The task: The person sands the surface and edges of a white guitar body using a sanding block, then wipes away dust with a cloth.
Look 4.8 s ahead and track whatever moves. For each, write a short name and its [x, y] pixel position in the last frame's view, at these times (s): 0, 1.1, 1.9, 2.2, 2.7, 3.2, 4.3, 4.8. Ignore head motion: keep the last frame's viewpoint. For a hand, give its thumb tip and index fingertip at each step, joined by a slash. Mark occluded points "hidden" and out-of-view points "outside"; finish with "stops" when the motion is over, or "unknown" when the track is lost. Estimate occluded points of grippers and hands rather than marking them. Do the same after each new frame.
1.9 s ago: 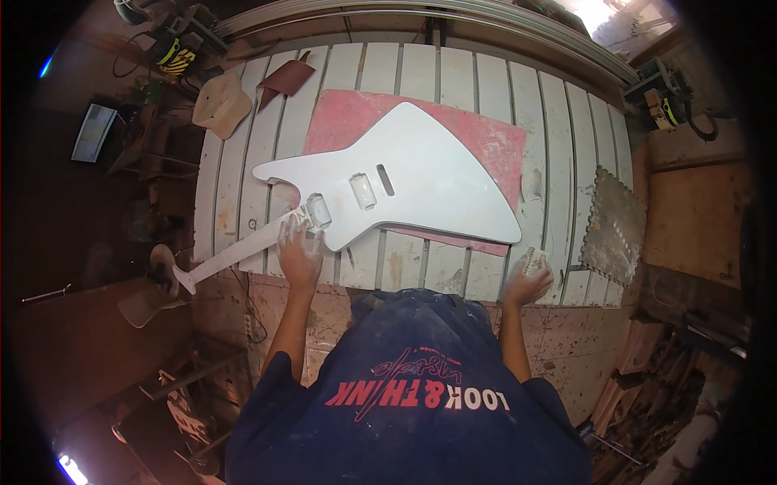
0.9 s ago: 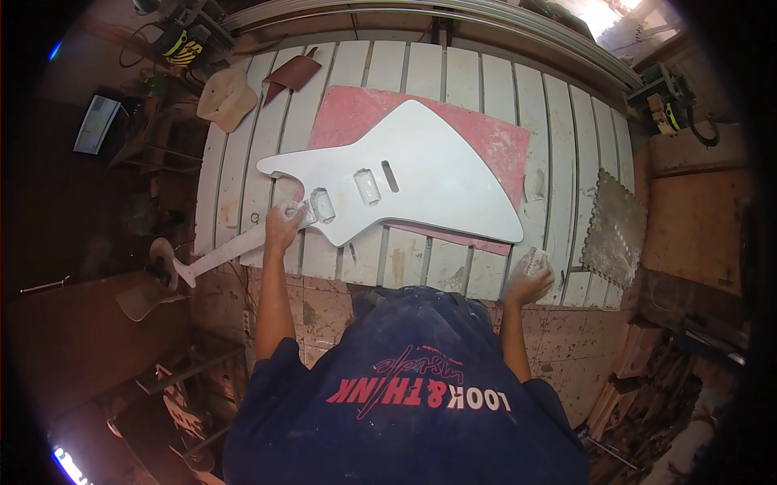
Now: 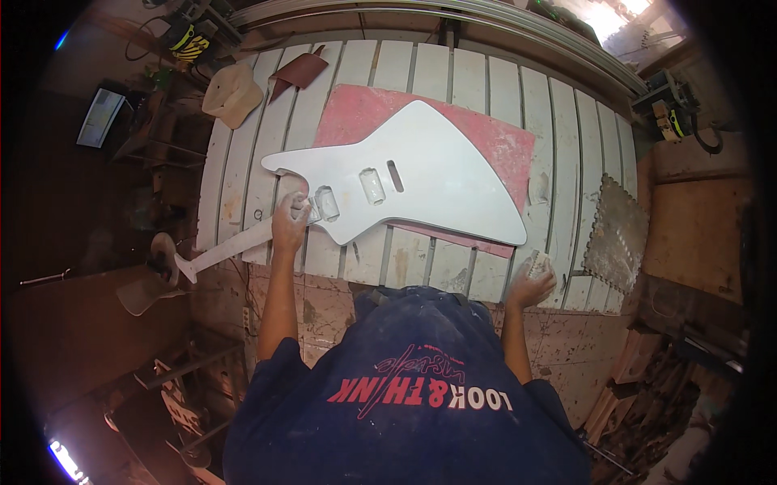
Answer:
left hand: [309, 207]/[302, 200] [321, 224]/[309, 209] [332, 225]/[312, 194] [335, 232]/[316, 202] [335, 229]/[315, 202] [329, 226]/[308, 203] [334, 225]/[313, 202] [338, 226]/[311, 202]

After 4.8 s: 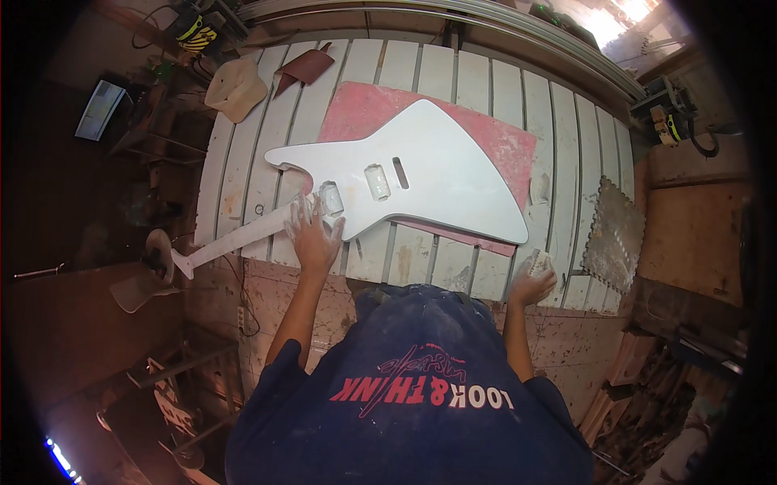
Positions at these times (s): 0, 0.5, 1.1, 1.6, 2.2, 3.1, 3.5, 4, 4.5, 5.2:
white sanding block: [540, 264] [540, 266] [540, 266] [541, 265] [540, 264] [540, 264] [540, 265] [510, 225] [442, 191] [472, 199]
left hand: [341, 222]/[315, 198] [331, 208]/[309, 191] [330, 211]/[315, 195] [329, 210]/[316, 196] [337, 217]/[309, 195] [349, 225]/[318, 198] [348, 217]/[316, 188] [354, 204]/[316, 183] stops
right hand: [531, 259]/[548, 262] [532, 259]/[548, 262] [532, 259]/[548, 262] [531, 260]/[547, 264] [531, 259]/[547, 265] [532, 259]/[548, 264] [531, 260]/[548, 264] [498, 222]/[514, 218] [446, 193]/[457, 178] [471, 200]/[485, 194]

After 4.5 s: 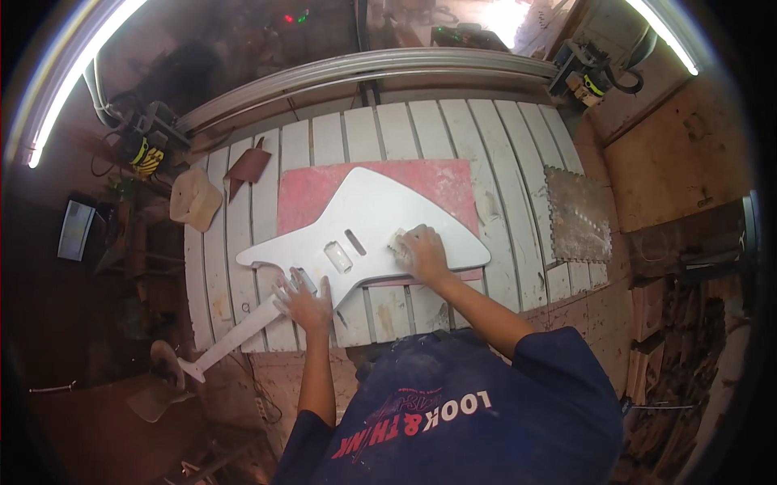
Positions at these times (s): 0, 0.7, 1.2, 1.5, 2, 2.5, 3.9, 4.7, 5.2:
white sanding block: [402, 244] [431, 241] [464, 231] [462, 238] [465, 242] [398, 239] [489, 244] [500, 262] [448, 269]
left hand: [328, 278]/[294, 266] [325, 280]/[292, 268] [325, 280]/[292, 268] [322, 276]/[281, 263] [333, 255]/[301, 222] [333, 256]/[302, 224] [332, 256]/[309, 225] [326, 255]/[303, 226] [326, 254]/[303, 224]
right hand: [407, 244]/[411, 227] [431, 242]/[441, 232] [436, 239]/[451, 228] [440, 247]/[457, 233] [441, 243]/[462, 235] [401, 242]/[423, 232] [477, 241]/[499, 244] [478, 253]/[497, 254] [437, 266]/[454, 269]

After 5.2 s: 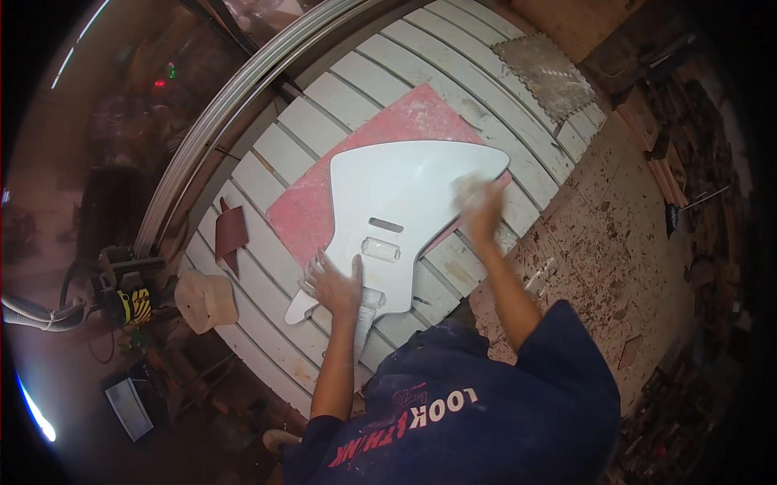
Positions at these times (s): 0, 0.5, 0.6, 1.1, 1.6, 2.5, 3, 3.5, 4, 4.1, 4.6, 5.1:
white sanding block: [470, 192] [419, 246] [480, 197] [460, 212] [408, 299] [467, 202] [534, 161] [527, 162] [530, 162] [531, 160] stops
right hand: [458, 196]/[474, 188] [435, 230]/[445, 222] [475, 195]/[484, 193] [438, 230]/[448, 219] [410, 297]/[410, 286] [467, 194]/[479, 183] [523, 161]/[539, 152] [518, 165]/[535, 156] [521, 167]/[536, 155] [522, 166]/[536, 153] [524, 162]/[534, 149] [525, 159]/[535, 148]

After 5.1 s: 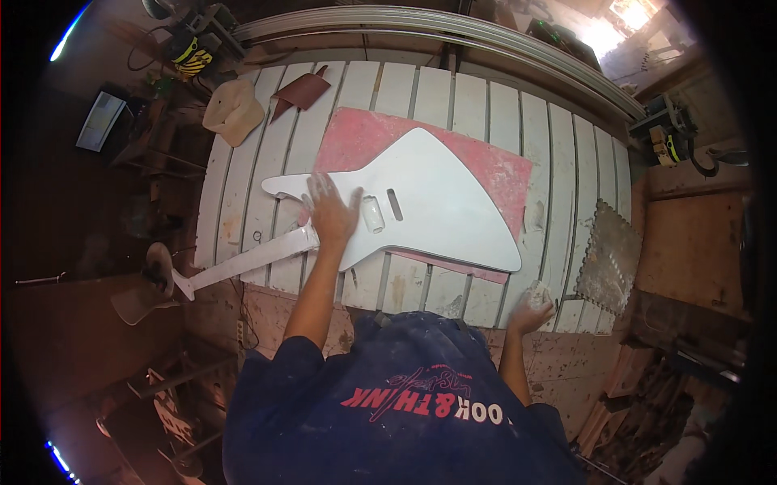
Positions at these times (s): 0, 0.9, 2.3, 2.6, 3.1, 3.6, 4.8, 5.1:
white sanding block: [538, 299] [386, 237] [374, 216] [376, 232] [370, 198] [378, 231] [402, 272] [416, 275]
left hand: [367, 194]/[330, 173] [332, 170]/[311, 162] [333, 170]/[313, 167] [332, 170]/[312, 167] [332, 170]/[313, 167] [333, 168]/[313, 166] [331, 171]/[317, 161] [398, 260]/[407, 244]
right hand: [530, 292]/[545, 295] [388, 248]/[379, 235] [370, 228]/[371, 217] [371, 235]/[369, 222] [368, 217]/[366, 202] [374, 236]/[372, 223] [397, 282]/[395, 267] [424, 251]/[400, 250]

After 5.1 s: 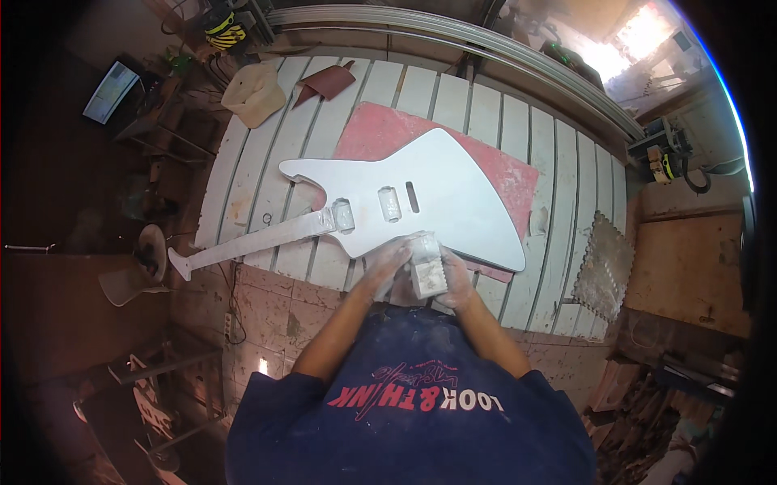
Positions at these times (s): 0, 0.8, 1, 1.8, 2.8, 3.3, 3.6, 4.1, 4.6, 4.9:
white sanding block: [427, 267] [374, 218] [391, 236] [451, 191] [411, 183] [414, 186] [417, 185] [463, 221] [467, 227] [434, 179]
left hand: [412, 249]/[419, 236] [382, 226]/[373, 195] [392, 235]/[387, 204] [456, 199]/[447, 168] [418, 192]/[403, 164] [423, 193]/[410, 162] [423, 192]/[408, 161] [462, 226]/[462, 192] [470, 235]/[469, 201] [443, 191]/[430, 160]
right hand: [437, 243]/[413, 242] [501, 249]/[501, 245] [506, 259]/[507, 255] [526, 303]/[527, 302] [539, 332]/[532, 325] [546, 342]/[540, 334] [548, 342]/[542, 337] [547, 336]/[542, 336] [531, 337]/[534, 341] [516, 352]/[523, 356]

